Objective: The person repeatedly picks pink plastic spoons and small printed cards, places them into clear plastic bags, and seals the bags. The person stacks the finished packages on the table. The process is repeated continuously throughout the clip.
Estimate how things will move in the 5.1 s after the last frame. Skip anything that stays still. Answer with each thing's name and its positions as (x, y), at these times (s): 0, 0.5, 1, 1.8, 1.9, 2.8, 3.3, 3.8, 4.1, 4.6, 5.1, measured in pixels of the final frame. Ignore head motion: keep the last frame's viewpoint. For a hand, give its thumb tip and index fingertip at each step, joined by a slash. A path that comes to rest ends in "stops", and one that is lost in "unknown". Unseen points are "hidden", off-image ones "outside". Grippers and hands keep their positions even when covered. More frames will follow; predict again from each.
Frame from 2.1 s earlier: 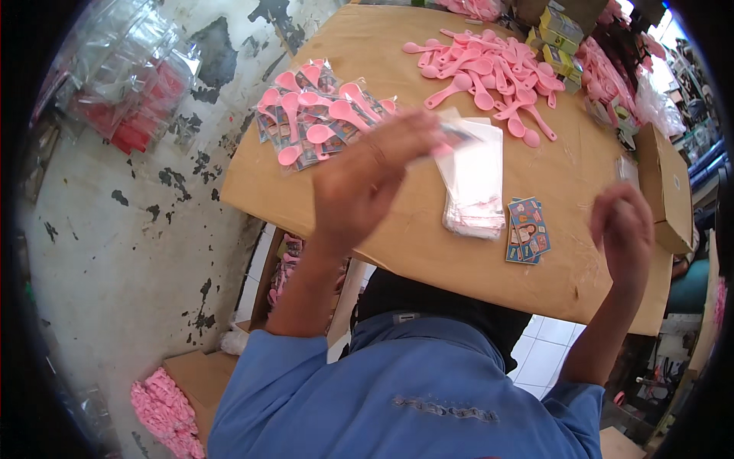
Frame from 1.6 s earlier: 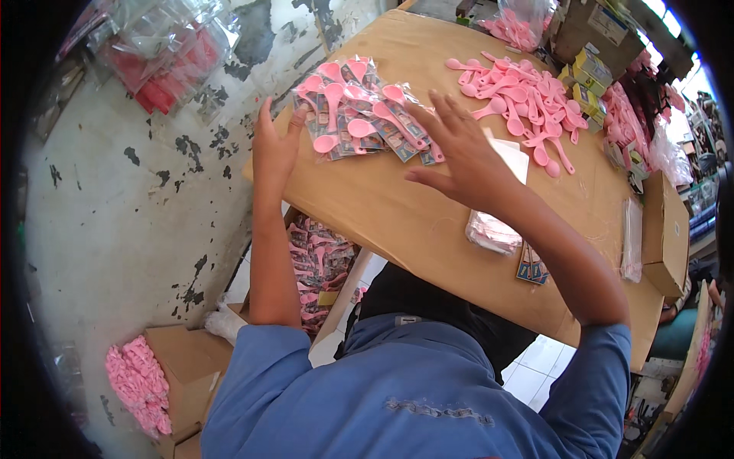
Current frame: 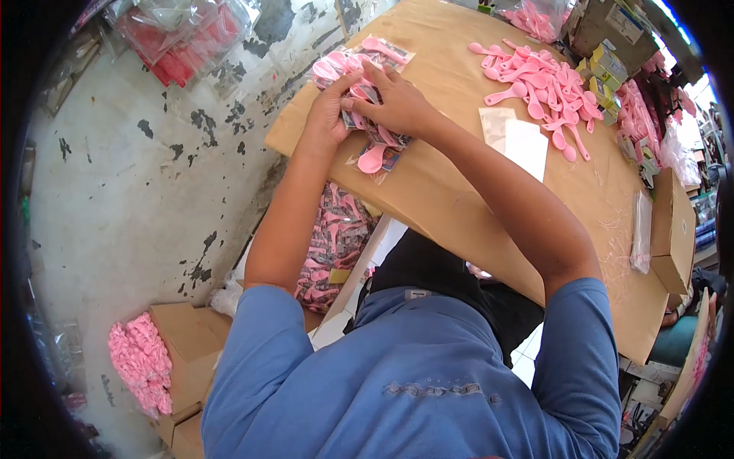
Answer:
bunch of packaged pink spoons: (361, 106) (298, 148) (276, 228) (314, 241) (300, 249) (334, 242) (334, 242) (334, 242) (334, 242) hidden hidden
packaged pink spoon: (387, 52) (387, 52) (387, 52) (388, 50) (369, 51) (305, 125) hidden hidden hidden hidden hidden
left hand: (355, 73)/(360, 69) (285, 122)/(292, 112) (265, 230)/(274, 221) (316, 247)/(308, 248) (306, 253)/(300, 253) (280, 236)/(271, 233) (279, 235)/(273, 230) (272, 241)/(277, 242) (231, 209)/(244, 212) (465, 147)/(453, 152) (481, 159)/(471, 164)
right hand: (345, 106)/(367, 60) (281, 161)/(299, 100) (261, 230)/(243, 166) (398, 80)/(394, 52) (387, 84)/(380, 59) (325, 150)/(313, 122) (291, 258)/(268, 238) (499, 371)/(509, 361) (560, 293)/(569, 289) (559, 241)/(576, 237) (558, 238)/(569, 243)

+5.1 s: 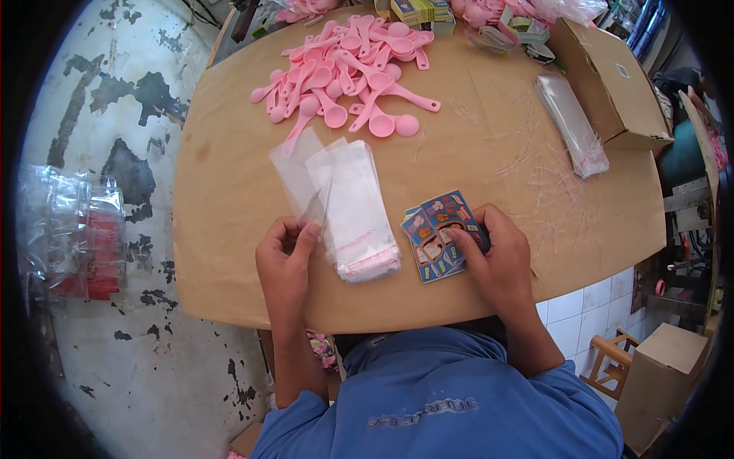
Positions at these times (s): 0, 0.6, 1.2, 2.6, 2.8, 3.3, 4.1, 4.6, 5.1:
clear plastic bag: (303, 184) (307, 207) (264, 224) (335, 213) (337, 214) (342, 219) (364, 218) (390, 217) (381, 238)
blue printed card: (454, 223) (460, 217) (368, 271) (426, 222) (413, 230) (411, 230) (408, 231) (392, 223) (383, 244)
left hand: (314, 223)/(312, 231) (307, 233)/(316, 241) (261, 228)/(263, 224) (335, 213)/(332, 188) (342, 215)/(338, 189) (353, 218)/(352, 193) (370, 225)/(368, 199) (400, 238)/(396, 208) (380, 247)/(349, 183)
right hand: (453, 234)/(473, 225) (476, 220)/(475, 225) (385, 278)/(392, 262) (438, 236)/(433, 221) (436, 232)/(432, 221) (434, 238)/(427, 225) (435, 238)/(427, 227) (429, 235)/(434, 223) (426, 241)/(422, 228)

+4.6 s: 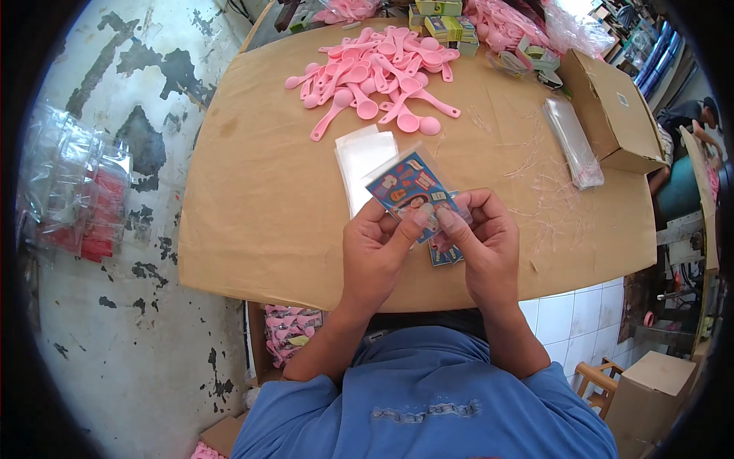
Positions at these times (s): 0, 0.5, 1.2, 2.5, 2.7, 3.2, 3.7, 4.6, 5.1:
clear plastic bag: (413, 195) (404, 211) (381, 222) (309, 139) (335, 142) (389, 160) (414, 191) (426, 186) (427, 211)
blue printed card: (415, 199) (408, 214) (373, 212) (294, 128) (319, 126) (385, 155) (400, 181) (417, 213) (423, 223)
pink plastic spoon: hidden hidden hidden (401, 164) (372, 152) (381, 133) (398, 148) (440, 178) (443, 190)
left hand: (420, 214)/(418, 189) (405, 216)/(381, 160) (374, 192)/(379, 155) (252, 110)/(280, 91) (282, 105)/(318, 85) (363, 119)/(393, 105) (391, 127)/(425, 121) (438, 190)/(427, 140) (442, 199)/(436, 155)
right hand: (446, 214)/(450, 207) (442, 219)/(439, 210) (419, 227)/(434, 220) (438, 184)/(433, 179) (422, 185)/(414, 177) (424, 180)/(445, 148) (438, 179)/(408, 161) (456, 146)/(457, 124) (495, 131)/(496, 125)

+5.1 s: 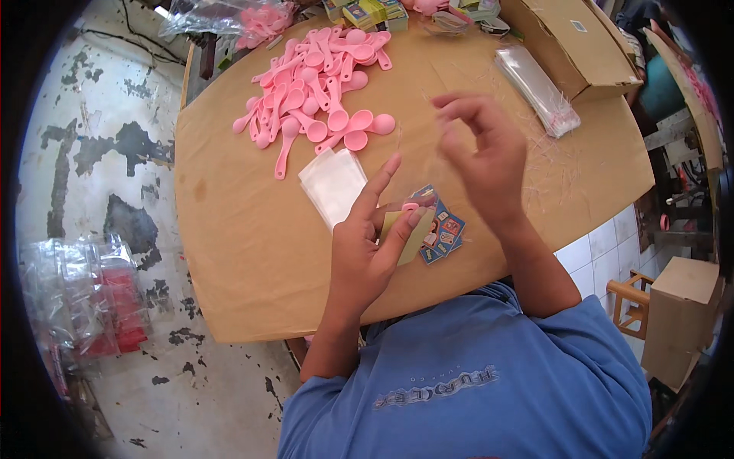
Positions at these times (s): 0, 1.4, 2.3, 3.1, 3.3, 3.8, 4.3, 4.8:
clear plastic bag: (404, 224) (397, 227) (263, 230) stops
blue printed card: (404, 234) (400, 230) (266, 231) stops
pink plastic spoon: (409, 210) (382, 201) (260, 230) stops
clear plastic bag: hidden (328, 183) (328, 183) (335, 218) (320, 229) (270, 227) (296, 205) (318, 222)
blue printed card: (439, 227) (439, 227) (426, 219) (400, 201) (367, 226) (366, 229) (402, 182) (384, 193)
left hand: (414, 210)/(396, 165) (369, 227)/(357, 210) (267, 233)/(259, 218) (332, 220)/(321, 219) (330, 222)/(310, 208) (273, 225)/(247, 213) (320, 203)/(277, 175) (330, 207)/(301, 181)
right hand: (449, 123)/(447, 117) (415, 210)/(412, 200) (436, 235)/(456, 208) (408, 201)/(406, 199) (374, 227)/(379, 225) (374, 230)/(386, 228) (403, 189)/(394, 188) (386, 197)/(381, 198)

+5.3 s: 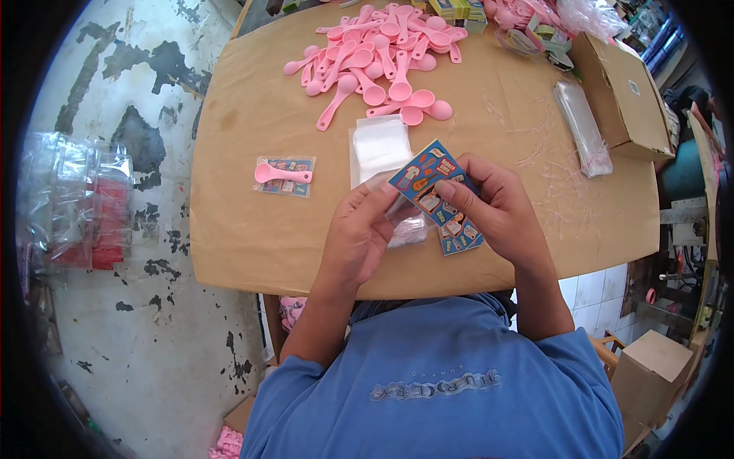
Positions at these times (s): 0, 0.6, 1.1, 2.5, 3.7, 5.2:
clear plastic bag: (388, 197) (397, 173) (397, 209) (419, 237) (355, 257) (317, 254)
blue printed card: (434, 182) (458, 206) (438, 226) (413, 228) (351, 235) (322, 234)
left hand: (382, 178)/(408, 169) (386, 164)/(391, 149) (390, 188)/(393, 163) (412, 211)/(377, 146) (337, 214)/(353, 187) (305, 217)/(317, 191)
right hand: (446, 184)/(437, 182) (470, 211)/(464, 204) (464, 232)/(463, 225) (443, 238)/(441, 229) (373, 106)/(366, 95) (478, 81)/(480, 78)

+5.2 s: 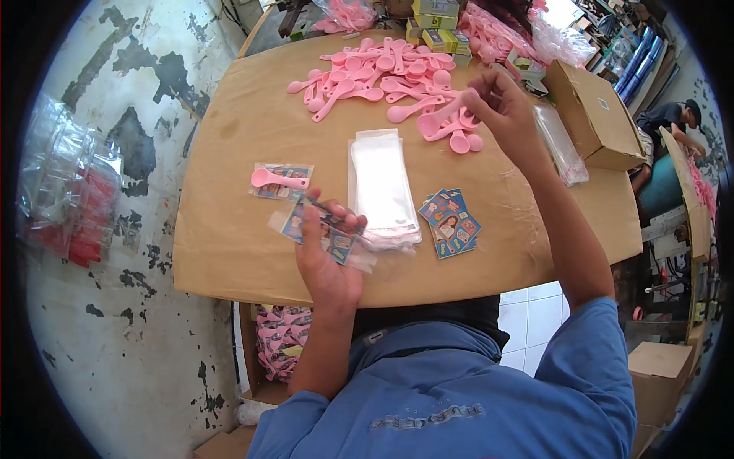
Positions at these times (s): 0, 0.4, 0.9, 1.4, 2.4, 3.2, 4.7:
clear plastic bag: (321, 233) (309, 212) (359, 212) (390, 224) (431, 217) (444, 242) (442, 257)
blue printed card: (320, 229) (300, 211) (343, 206) (379, 212) (427, 240) (438, 258) (442, 259)
pink plastic spoon: (445, 114) (460, 169) (383, 217) (371, 206) (430, 205) (451, 234) (437, 229)
left hand: (304, 211)/(317, 190) (273, 198)/(285, 172) (314, 191)/(333, 164) (357, 188)/(380, 165) (427, 216)/(427, 187) (442, 241)/(438, 190) (410, 237)/(416, 231)
right hand: (467, 97)/(468, 95) (496, 172)/(501, 170) (439, 235)/(444, 228) (422, 244)/(437, 213) (440, 226)/(449, 187) (470, 185)/(472, 171) (472, 232)/(462, 235)

